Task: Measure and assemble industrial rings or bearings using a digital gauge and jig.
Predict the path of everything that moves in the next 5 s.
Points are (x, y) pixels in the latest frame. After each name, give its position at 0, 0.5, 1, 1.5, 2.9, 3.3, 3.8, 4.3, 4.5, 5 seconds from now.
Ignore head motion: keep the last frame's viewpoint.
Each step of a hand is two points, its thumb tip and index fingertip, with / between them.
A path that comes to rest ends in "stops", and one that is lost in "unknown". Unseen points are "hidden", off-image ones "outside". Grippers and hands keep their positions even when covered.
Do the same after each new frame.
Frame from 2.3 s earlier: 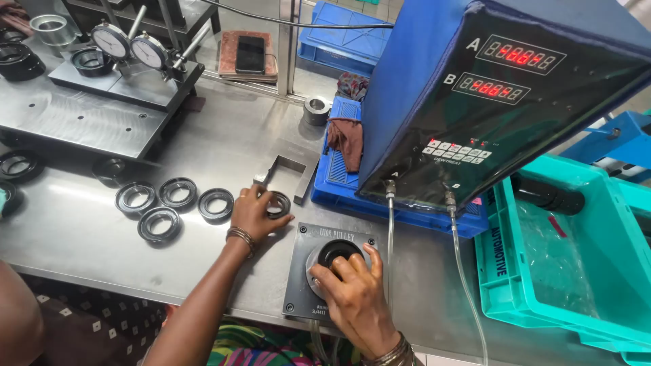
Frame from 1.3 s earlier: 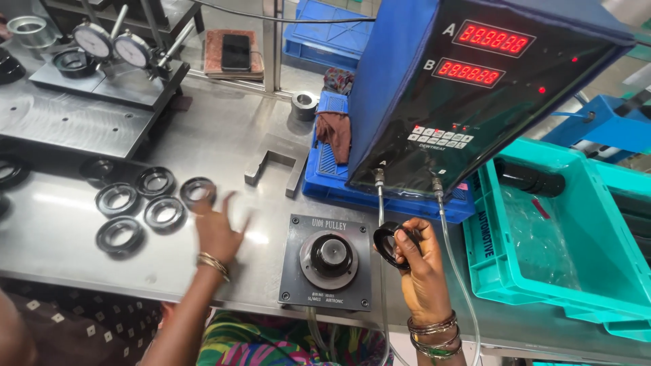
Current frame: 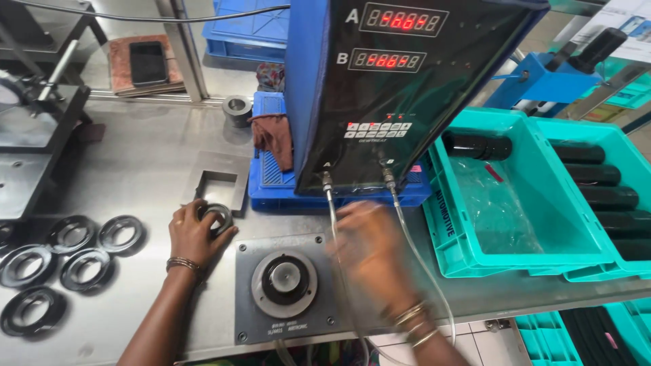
black metal ring: (215, 218) (206, 218) (108, 235) (91, 243) stops
black metal ring: (285, 279) (285, 279) (285, 279) (291, 272) (197, 223) (197, 223) (197, 223) (197, 223) (197, 219) hidden
black metal ring: hidden hidden hidden (395, 237) hidden (289, 278) (273, 281) (211, 257) (213, 250) (203, 231)
black metal ring: hidden hidden hidden hidden (452, 161) (473, 179) (399, 227) (283, 257) (275, 264) (282, 278)
black metal ring: hidden hidden hidden hidden hidden hidden (414, 222) (373, 235) (357, 240) (314, 253)
black metal ring: hidden hidden hidden hidden hidden hidden (429, 218) (387, 233) (370, 239) (326, 254)
left hand: (234, 229)/(217, 218) (217, 233)/(204, 232) (138, 244)/(118, 235) (316, 287)/(297, 245) (192, 254)/(173, 237) (275, 278)/(285, 259) (297, 298)/(278, 253) (234, 274)/(217, 245) (231, 267)/(221, 225) (215, 246)/(198, 227)
right hand: (326, 245)/(337, 227) (431, 171)/(433, 176) (448, 168)/(442, 179) (412, 211)/(414, 205) (468, 162)/(484, 147) (475, 170)/(481, 162) (412, 230)/(424, 201) (269, 304)/(258, 281) (268, 303)/(248, 288) (301, 271)/(306, 250)

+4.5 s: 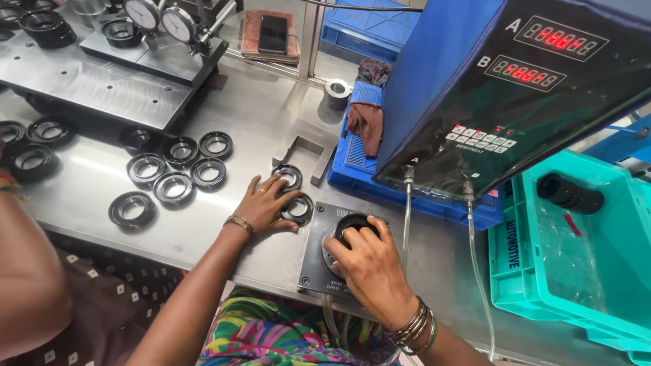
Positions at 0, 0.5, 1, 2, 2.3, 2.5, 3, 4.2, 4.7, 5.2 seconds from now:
black metal ring: (287, 178) hidden hidden (197, 196) (197, 196) (197, 196) (197, 196) (197, 196) hidden hidden
black metal ring: (296, 207) (292, 188) (295, 177) (233, 187) (233, 187) (233, 187) (233, 187) (233, 187) (233, 187) hidden
black metal ring: (352, 234) (353, 249) (353, 249) (364, 249) (302, 170) (294, 186) (291, 184) (270, 173) (270, 173) hidden
black metal ring: (430, 240) (386, 238) (412, 246) (405, 248) (355, 237) (352, 247) (356, 249) (362, 206) (297, 183) (278, 188)
black metal ring: (445, 242) (399, 242) (427, 246) (420, 248) (359, 232) (356, 243) (412, 245) (391, 245) (361, 256) hidden
left hand: (300, 230)/(301, 191) (291, 206)/(282, 187) (300, 194)/(287, 182) (376, 275)/(369, 233) (322, 183)/(297, 172) (310, 200)/(294, 188) (302, 201)/(285, 189) (376, 239)/(363, 192) (306, 201)/(296, 187) (279, 207)/(268, 193)
right hand: (337, 265)/(327, 245) (371, 249)/(382, 232) (409, 247)/(421, 232) (403, 247)/(412, 234) (336, 262)/(338, 247) (336, 271)/(329, 259) (416, 244)/(422, 225) (377, 239)/(387, 230) (470, 227)/(486, 223) (558, 226)/(569, 195)

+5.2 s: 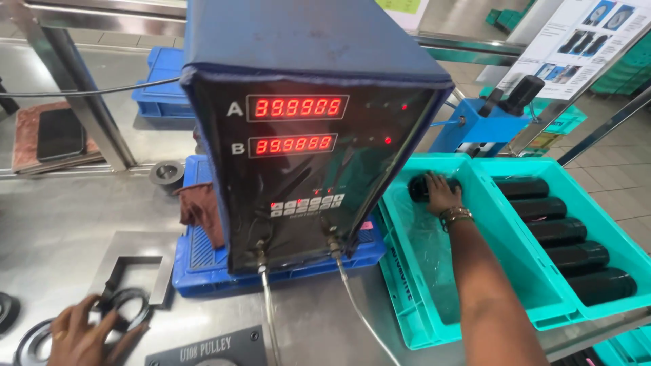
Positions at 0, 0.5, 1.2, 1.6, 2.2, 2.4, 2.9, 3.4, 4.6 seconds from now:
black metal ring: (127, 308) (74, 346) outside stops
black metal ring: hidden hidden outside (96, 335) (113, 288) (84, 338) outside stops
black metal ring: hidden (427, 205) (396, 273) (207, 359) outside outside outside outside (120, 301)
black metal ring: hidden hidden (411, 268) (216, 342) (229, 357) (258, 354) (291, 334) (279, 339) outside
black metal ring: hidden hidden (434, 248) (254, 290) (279, 307) (308, 303) (329, 291) (319, 297) (292, 308)
right hand: (432, 202)/(428, 172) (424, 209)/(439, 191) (416, 273)/(420, 244) outside/(207, 355) outside/(209, 357) outside/(261, 334) (293, 331)/(297, 311) (277, 341)/(283, 318) (257, 355)/(266, 319)

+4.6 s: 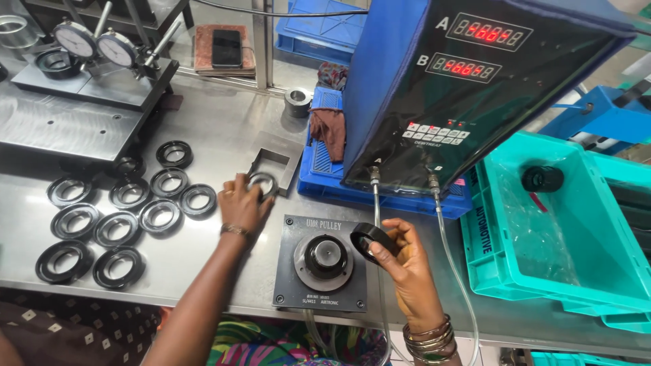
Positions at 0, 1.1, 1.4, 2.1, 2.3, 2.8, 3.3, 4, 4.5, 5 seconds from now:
black metal ring: (261, 185) (204, 193) (204, 193) (204, 193) (204, 193) (204, 193) hidden hidden hidden hidden
black metal ring: (325, 255) (320, 210) (265, 187) (260, 176) (257, 184) (212, 220) (182, 240) stops
black metal ring: (373, 243) (346, 254) (312, 265) (304, 270) (302, 271) (297, 274) (322, 259) (259, 204) (239, 210) (223, 215)
black metal ring: hidden hidden hidden (533, 195) (530, 195) (552, 179) (421, 238) (324, 254) stops
black metal ring: hidden hidden hidden hidden hidden (563, 186) (436, 232) (325, 249) (377, 257) (388, 251)
black metal ring: hidden hidden hidden hidden hidden (565, 199) (446, 227) (327, 241) (391, 251) (396, 247)
left hand: (269, 202)/(262, 192) (336, 235)/(314, 199) (278, 197)/(254, 189) (255, 207)/(249, 196) (254, 213)/(240, 207) (218, 236)/(194, 225) (339, 281)/(329, 237) (275, 219)/(262, 207) (254, 221)/(236, 215) (314, 263)/(295, 221)
right hand: (373, 246)/(382, 225) (335, 257)/(356, 249) (317, 271)/(334, 250) (528, 192)/(554, 176) (526, 191)/(548, 184) (569, 179)/(580, 169) (431, 241)/(448, 211) (310, 278)/(298, 266) (373, 260)/(383, 241) (395, 252)/(399, 237)

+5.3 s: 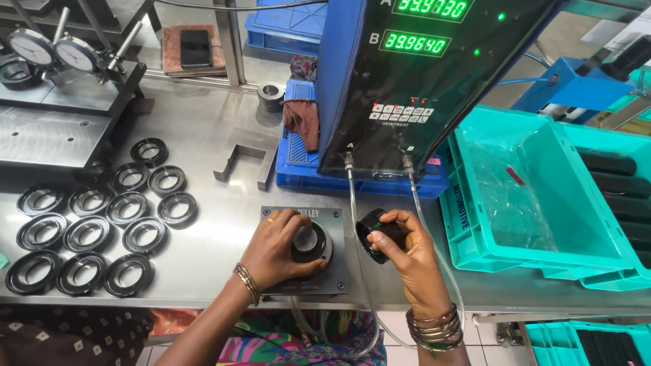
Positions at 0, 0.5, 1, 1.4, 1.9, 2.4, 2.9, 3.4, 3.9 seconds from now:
black metal ring: (306, 242) (244, 197) (244, 172) (208, 211) (181, 216) (181, 216) (181, 216) (181, 216) hidden
black metal ring: (373, 237) (308, 236) (305, 244) (305, 244) (308, 238) (311, 240) (239, 191) (247, 171) (213, 220)
black metal ring: (388, 235) (310, 232) (352, 233) (381, 237) (390, 233) (376, 231) (302, 234) (303, 246) (303, 246)
left hand: (322, 263)/(307, 221) (264, 206)/(241, 196) (257, 191)/(251, 180) (225, 227)/(202, 221) (326, 266)/(312, 216) (326, 263)/(314, 220) (259, 194)/(234, 187) (256, 193)/(251, 180) (229, 235)/(203, 226)
right hand: (375, 235)/(381, 220) (298, 263)/(288, 247) (349, 235)/(359, 215) (392, 228)/(399, 222) (401, 225)/(411, 224) (380, 225)/(393, 222) (284, 255)/(292, 239) (455, 221)/(474, 211) (544, 258)/(570, 268)

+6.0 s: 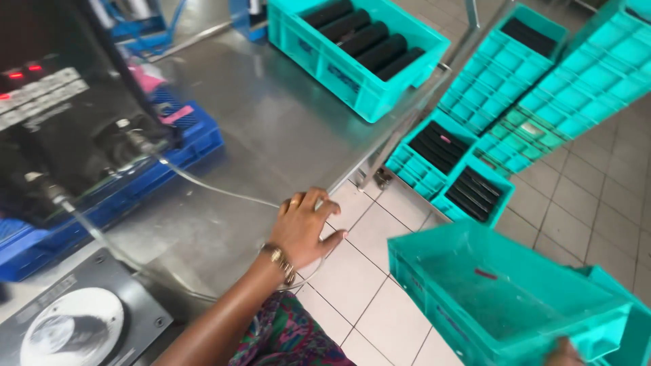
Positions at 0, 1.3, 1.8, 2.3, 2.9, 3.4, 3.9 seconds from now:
teal crate with plastic liner: (503, 295) (377, 263) (377, 263) (379, 245) (333, 251) stops
teal crate of stacked rings: (356, 46) (356, 46) (356, 46) (356, 46) (314, 69) (328, 84) (311, 96)
left hand: (342, 235)/(334, 213) (294, 216)/(311, 185) (302, 228)/(310, 191) (308, 226)/(314, 186) (317, 244)/(315, 221) unknown

